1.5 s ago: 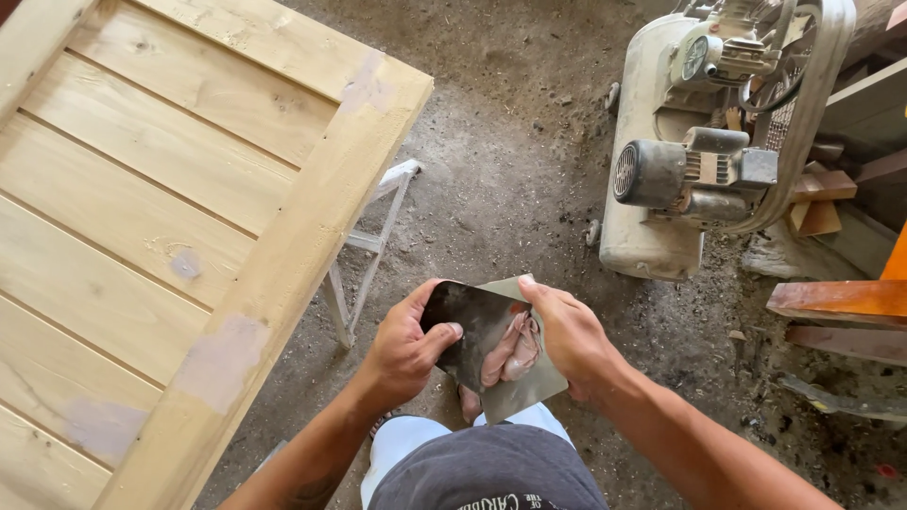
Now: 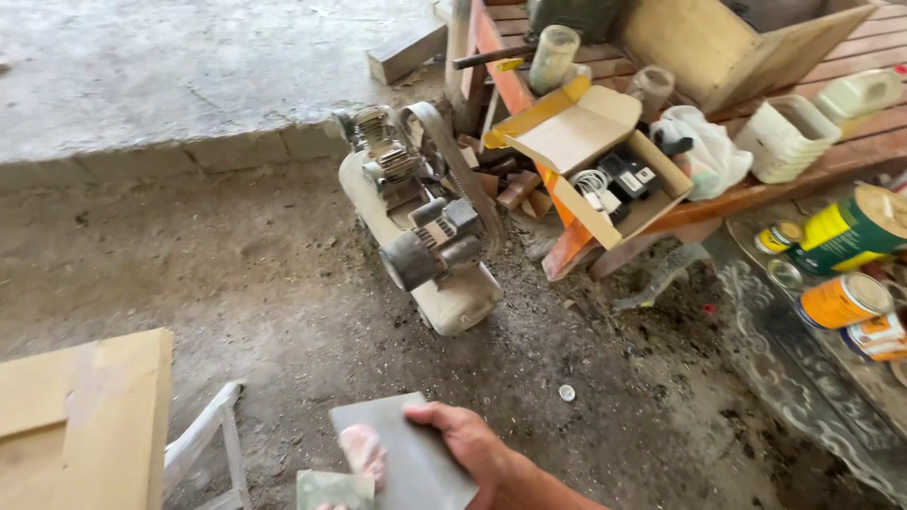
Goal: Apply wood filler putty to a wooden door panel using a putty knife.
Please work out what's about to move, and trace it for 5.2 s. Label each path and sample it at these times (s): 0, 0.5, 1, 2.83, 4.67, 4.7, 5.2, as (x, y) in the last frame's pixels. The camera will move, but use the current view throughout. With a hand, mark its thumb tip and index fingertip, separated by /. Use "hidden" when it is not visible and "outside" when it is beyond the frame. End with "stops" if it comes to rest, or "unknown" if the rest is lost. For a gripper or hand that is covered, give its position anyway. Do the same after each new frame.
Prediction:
small dark metal putty scraper: hidden outside (293, 358) outside hidden hidden hidden
gray metal plate with pink putty: (404, 453) (406, 422) (357, 342) outside outside outside outside
right hand: (412, 411)/(390, 434) (445, 384)/(413, 367) (378, 357)/(354, 324) outside unknown

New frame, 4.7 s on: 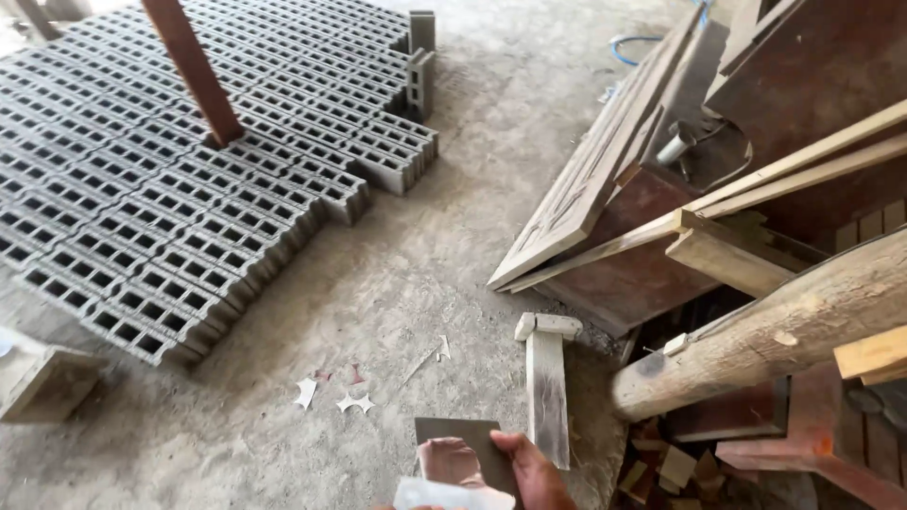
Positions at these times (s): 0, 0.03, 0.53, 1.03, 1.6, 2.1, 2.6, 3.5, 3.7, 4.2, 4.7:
small dark metal putty scraper: hidden hidden hidden (355, 110) (305, 75) (392, 30) (444, 35) outside (475, 12) outside outside
gray metal plate with pink putty: (465, 457) (456, 446) (401, 265) (376, 124) (355, 91) (419, 62) (459, 61) hidden hidden outside outside

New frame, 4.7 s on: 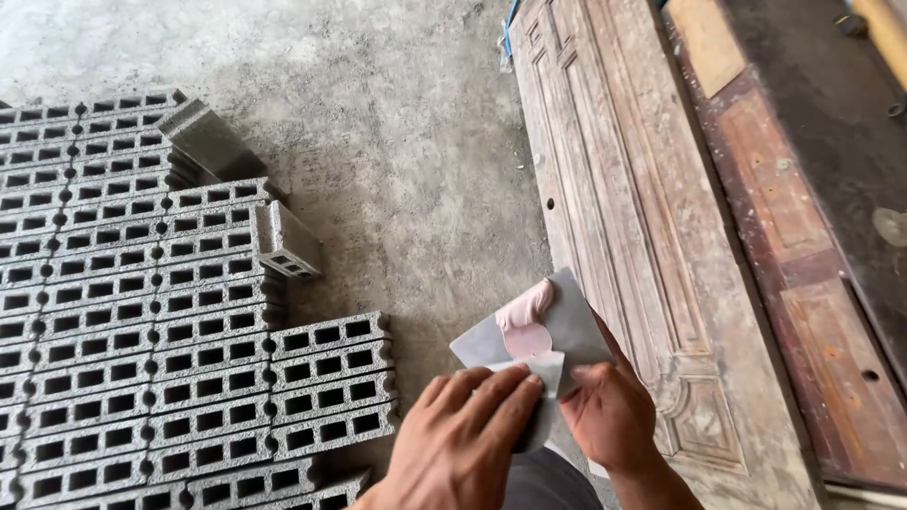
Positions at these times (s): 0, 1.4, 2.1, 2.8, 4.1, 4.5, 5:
small dark metal putty scraper: (533, 385) (466, 132) (656, 459) outside outside outside hidden
gray metal plate with pink putty: (536, 334) hidden (648, 469) outside outside outside outside
left hand: (504, 419)/(525, 366) (459, 160)/(482, 129) (600, 460)/(679, 481) outside outside outside unknown

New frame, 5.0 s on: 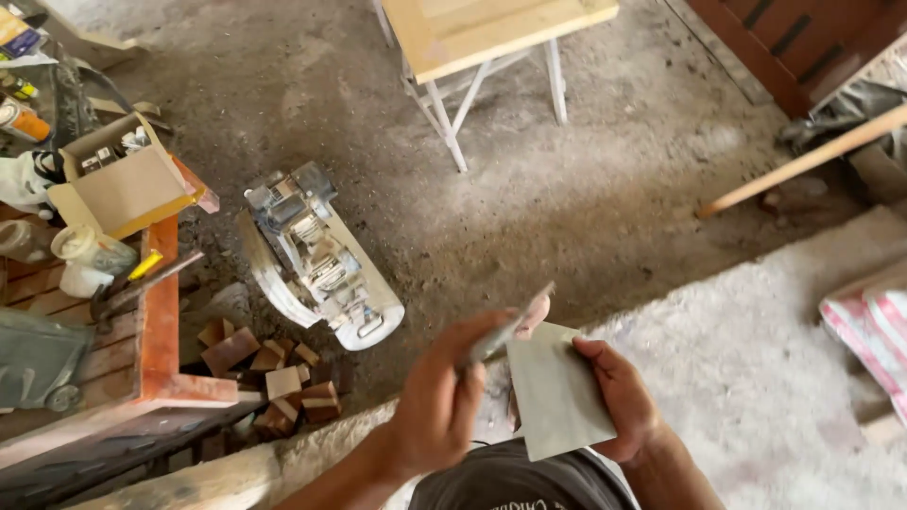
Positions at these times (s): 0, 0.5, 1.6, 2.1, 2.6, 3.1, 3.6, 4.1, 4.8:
small dark metal putty scraper: (506, 330) (526, 177) (350, 63) (294, 31) outside outside outside outside outside
gray metal plate with pink putty: (558, 391) (545, 190) (423, 60) (370, 26) (349, 9) outside outside outside outside
left hand: (487, 356)/(492, 321) (526, 225)/(540, 198) (337, 63)/(342, 57) (282, 33)/(285, 31) outside outside/(263, 3) outside outside outside
right hand: (576, 338)/(525, 345) (556, 163)/(524, 183) (430, 38)/(417, 50) (376, 6)/(366, 18) outside/(349, 5) outside outside outside outside

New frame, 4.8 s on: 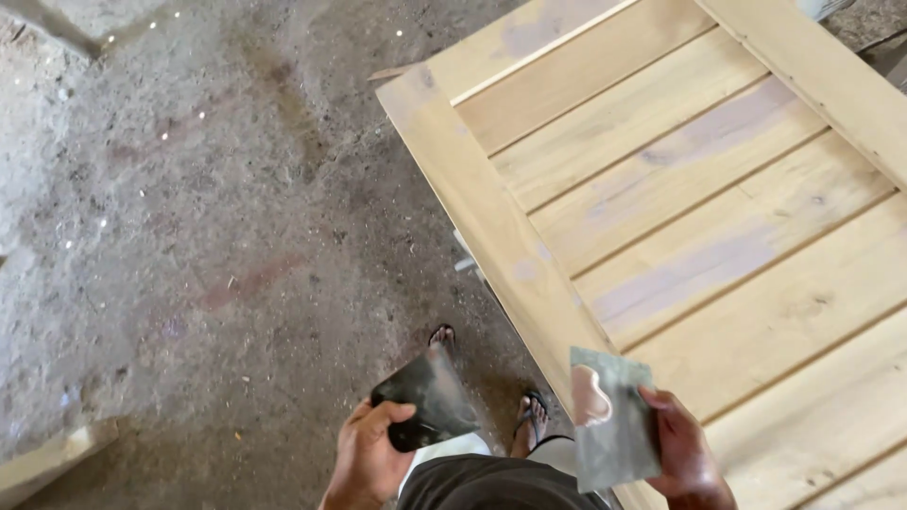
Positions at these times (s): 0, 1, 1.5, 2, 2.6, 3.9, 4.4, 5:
small dark metal putty scraper: (427, 401) (437, 132) (423, 73) (439, 87) (428, 86) (390, 46) (421, 69) (406, 64)
gray metal plate with pink putty: (614, 418) (497, 205) (538, 256) (469, 266) (453, 248) (429, 147) (435, 207) (435, 204)
left hand: (405, 415)/(404, 398) (410, 168)/(442, 166) (414, 68)/(434, 79) (429, 95)/(446, 102) (415, 95)/(435, 101) (375, 40)/(387, 57) (407, 77)/(427, 82) (395, 70)/(413, 75)
right hand: (651, 390)/(615, 392) (532, 179)/(512, 179) (566, 250)/(550, 249) (480, 270)/(489, 271) (482, 250)/(477, 245) (452, 133)/(447, 144) (462, 199)/(452, 205) (462, 195)/(457, 204)

